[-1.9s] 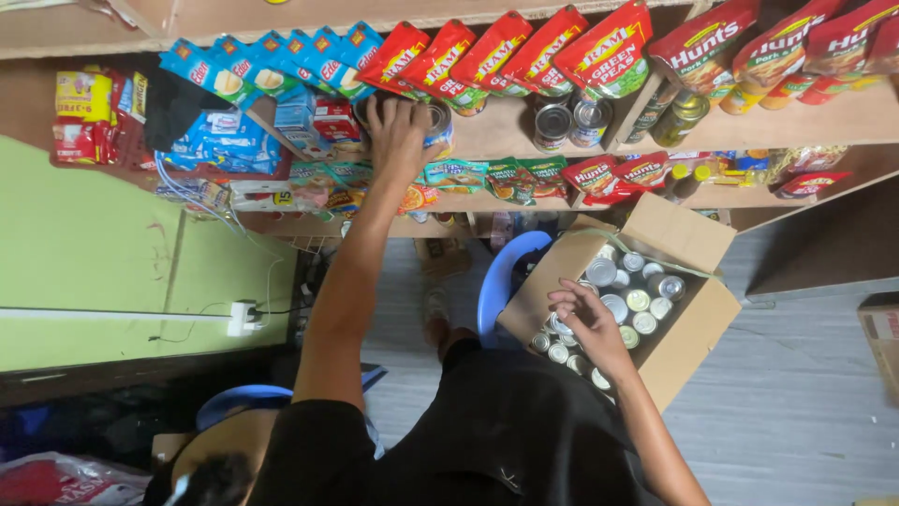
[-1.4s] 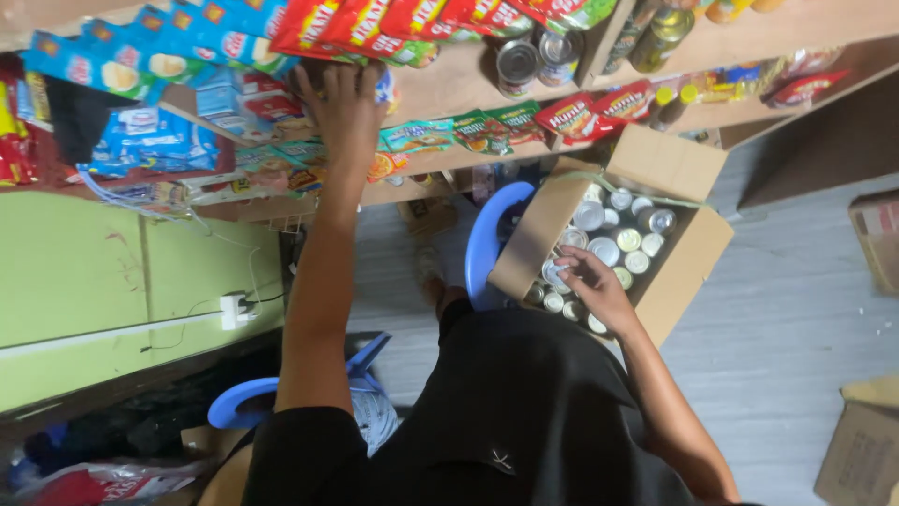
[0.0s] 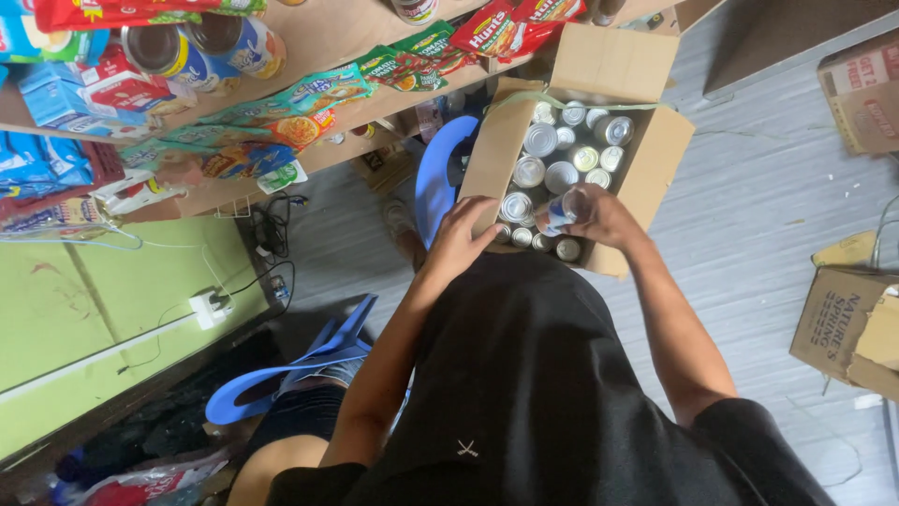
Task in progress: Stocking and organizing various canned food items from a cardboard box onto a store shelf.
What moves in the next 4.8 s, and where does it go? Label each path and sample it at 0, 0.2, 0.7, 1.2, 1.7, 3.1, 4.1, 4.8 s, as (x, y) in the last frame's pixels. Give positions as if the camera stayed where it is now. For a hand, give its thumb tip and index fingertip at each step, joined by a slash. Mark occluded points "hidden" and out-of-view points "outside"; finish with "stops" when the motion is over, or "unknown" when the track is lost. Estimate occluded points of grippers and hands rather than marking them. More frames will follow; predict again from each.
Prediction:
blue Angel milk can: (565, 211) (565, 207) (507, 195) (499, 189) (440, 171) (264, 69) (255, 46) (249, 44)
left hand: (502, 226)/(496, 200) (526, 245)/(514, 193) (515, 226)/(479, 184) (498, 234)/(442, 163) (459, 203)/(399, 148) (288, 79)/(213, 70) (290, 70)/(241, 39) (296, 62)/(231, 21)
right hand: (568, 233)/(572, 189) (574, 223)/(580, 174) (527, 215)/(509, 176) (516, 208)/(502, 168) (486, 219)/(480, 168) (490, 219)/(478, 197) (484, 233)/(470, 212) (482, 232)/(469, 211)

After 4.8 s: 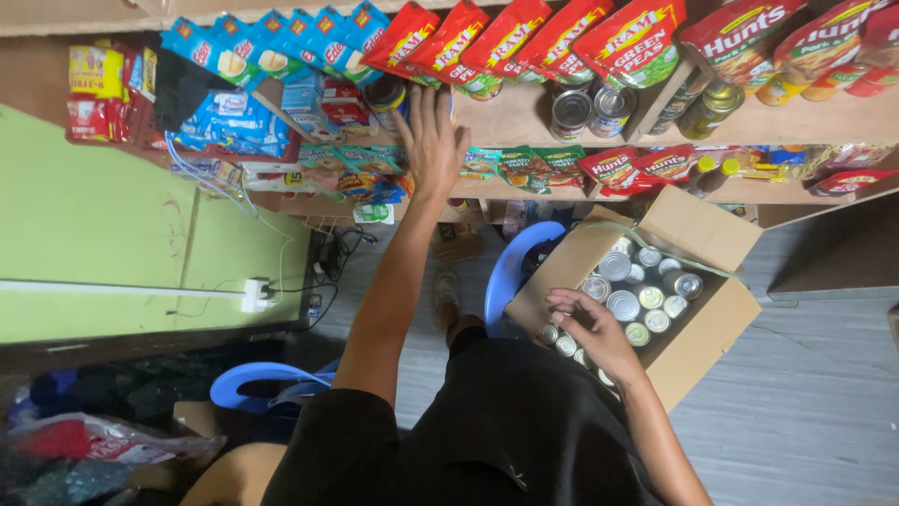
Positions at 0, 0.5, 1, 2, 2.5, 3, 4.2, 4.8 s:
white Liberty milk can: (482, 89) (491, 91) (486, 115) (502, 112) stops
white Liberty milk can: hidden hidden hidden (574, 311) (594, 318) (593, 309) (529, 98) hidden
left hand: (465, 130)/(441, 87) (495, 85)/(492, 52) (485, 136)/(489, 86) (549, 300)/(553, 269) (553, 305)/(556, 274) (585, 347)/(592, 282) (539, 118)/(512, 66) (508, 70)/(495, 43)
right hand: (557, 317)/(552, 296) (561, 320)/(556, 297) (562, 319)/(558, 296) (583, 334)/(572, 297) (589, 332)/(600, 303) (602, 328)/(604, 288) (578, 315)/(585, 284) (569, 325)/(572, 294)

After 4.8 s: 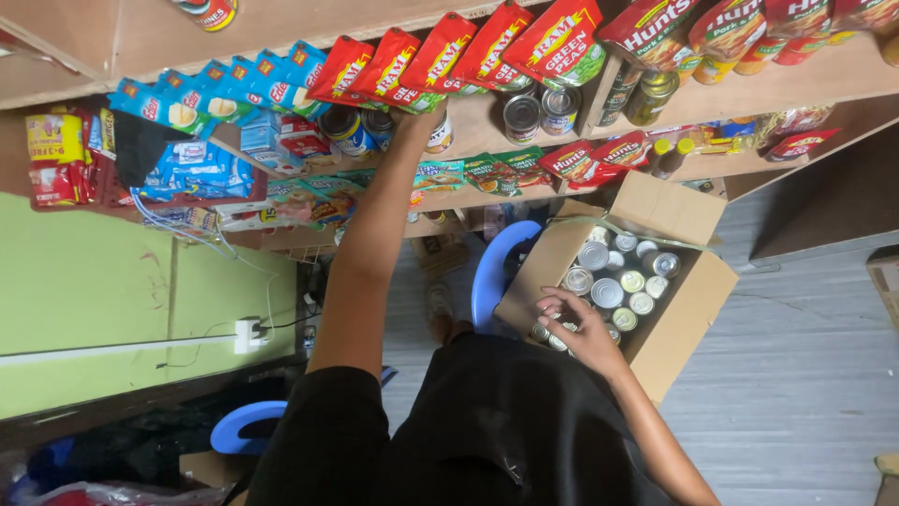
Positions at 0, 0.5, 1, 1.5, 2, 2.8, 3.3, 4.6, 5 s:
red and white milk can: (607, 292) (607, 292) (607, 292) (607, 292) (606, 285) (595, 306) (571, 303) (487, 138) (483, 108)
left hand: (452, 81)/(436, 57) (453, 76)/(431, 58) (435, 62)/(435, 60) (482, 170)/(470, 151) (528, 298)/(527, 284) (552, 321)/(546, 281) (567, 337)/(563, 267) (494, 160)/(485, 105) (481, 135)/(478, 85)
right hand: (543, 322)/(543, 291) (546, 315)/(544, 287) (546, 316)/(545, 290) (585, 319)/(589, 303) (589, 311)/(604, 273) (603, 312)/(614, 285) (586, 315)/(586, 267) (558, 295)/(560, 266) (571, 296)/(570, 276)

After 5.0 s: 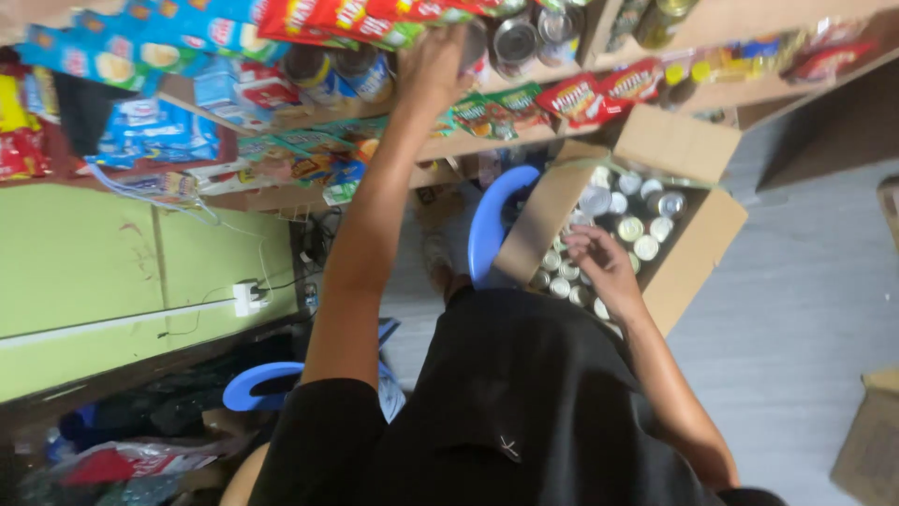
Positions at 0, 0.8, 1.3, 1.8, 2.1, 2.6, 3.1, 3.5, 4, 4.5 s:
red and white milk can: (471, 46) (465, 37) (461, 30) (461, 30) (461, 30) (461, 30) (461, 30) (461, 30) hidden hidden
red and white milk can: (594, 200) (594, 200) (594, 200) (593, 198) (624, 202) (597, 242) (529, 225) (517, 207) (469, 60) (469, 50)
right hand: (575, 251)/(573, 229) (594, 255)/(592, 239) (590, 225)/(598, 202) (591, 216)/(595, 184) (619, 222)/(647, 182) (608, 253)/(617, 200) (541, 263)/(549, 215) (538, 255)/(553, 203) (546, 253)/(553, 213) (544, 249)/(549, 212)

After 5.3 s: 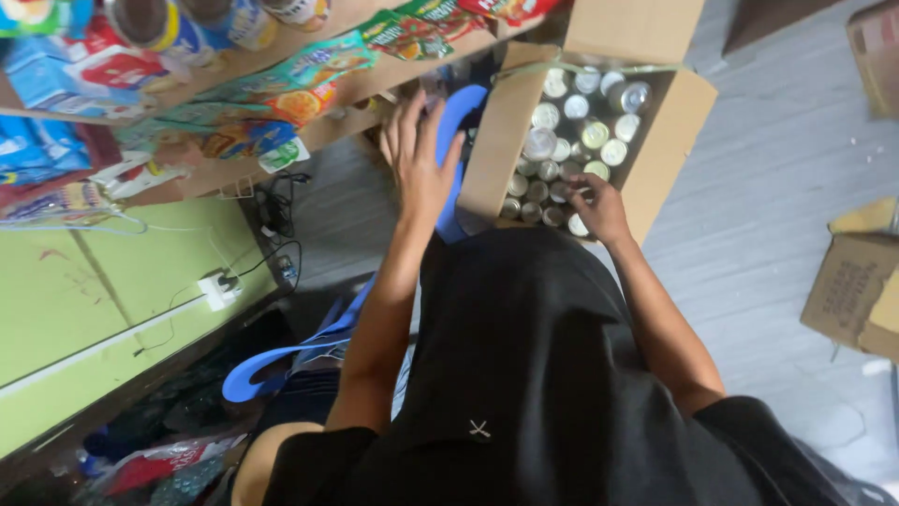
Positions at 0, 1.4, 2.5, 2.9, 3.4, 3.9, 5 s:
white Liberty milk can: (539, 143) (531, 161) (468, 180) (463, 190) (436, 178) (358, 131) (279, 1)
left hand: (458, 134)/(438, 102) (498, 195)/(486, 165) (487, 160)/(468, 143) (474, 173)/(461, 154) (454, 160)/(424, 149) (416, 134)/(374, 111) (349, 36)/outside
right hand: (566, 192)/(569, 179) (539, 174)/(550, 129) (498, 191)/(504, 146) (498, 193)/(494, 153) (482, 174)/(478, 142) (423, 129)/(416, 90) (356, 51)/(359, 16)

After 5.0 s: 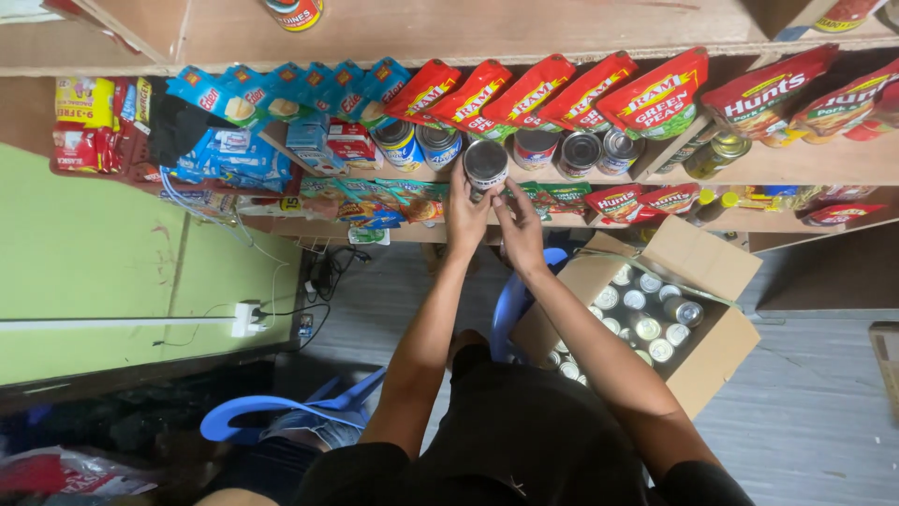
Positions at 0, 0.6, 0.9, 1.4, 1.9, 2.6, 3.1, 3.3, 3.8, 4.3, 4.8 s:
left hand: (497, 191)/(468, 153) (489, 185)/(458, 153) (489, 179)/(459, 152) (482, 184)/(458, 157) (513, 114)/(495, 90) (516, 83)/(495, 54) (499, 67)/(479, 43) (505, 77)/(487, 54) (551, 251)/(556, 229) (572, 344)/(578, 328) (570, 343)/(576, 325)
right hand: (496, 201)/(507, 180) (488, 198)/(505, 171) (484, 190)/(503, 167) (485, 190)/(501, 166) (485, 201)/(503, 170) (474, 190)/(511, 155) (470, 211)/(497, 167) (473, 218)/(497, 169) (567, 329)/(568, 314) (612, 372)/(628, 357) (592, 375)/(623, 363)

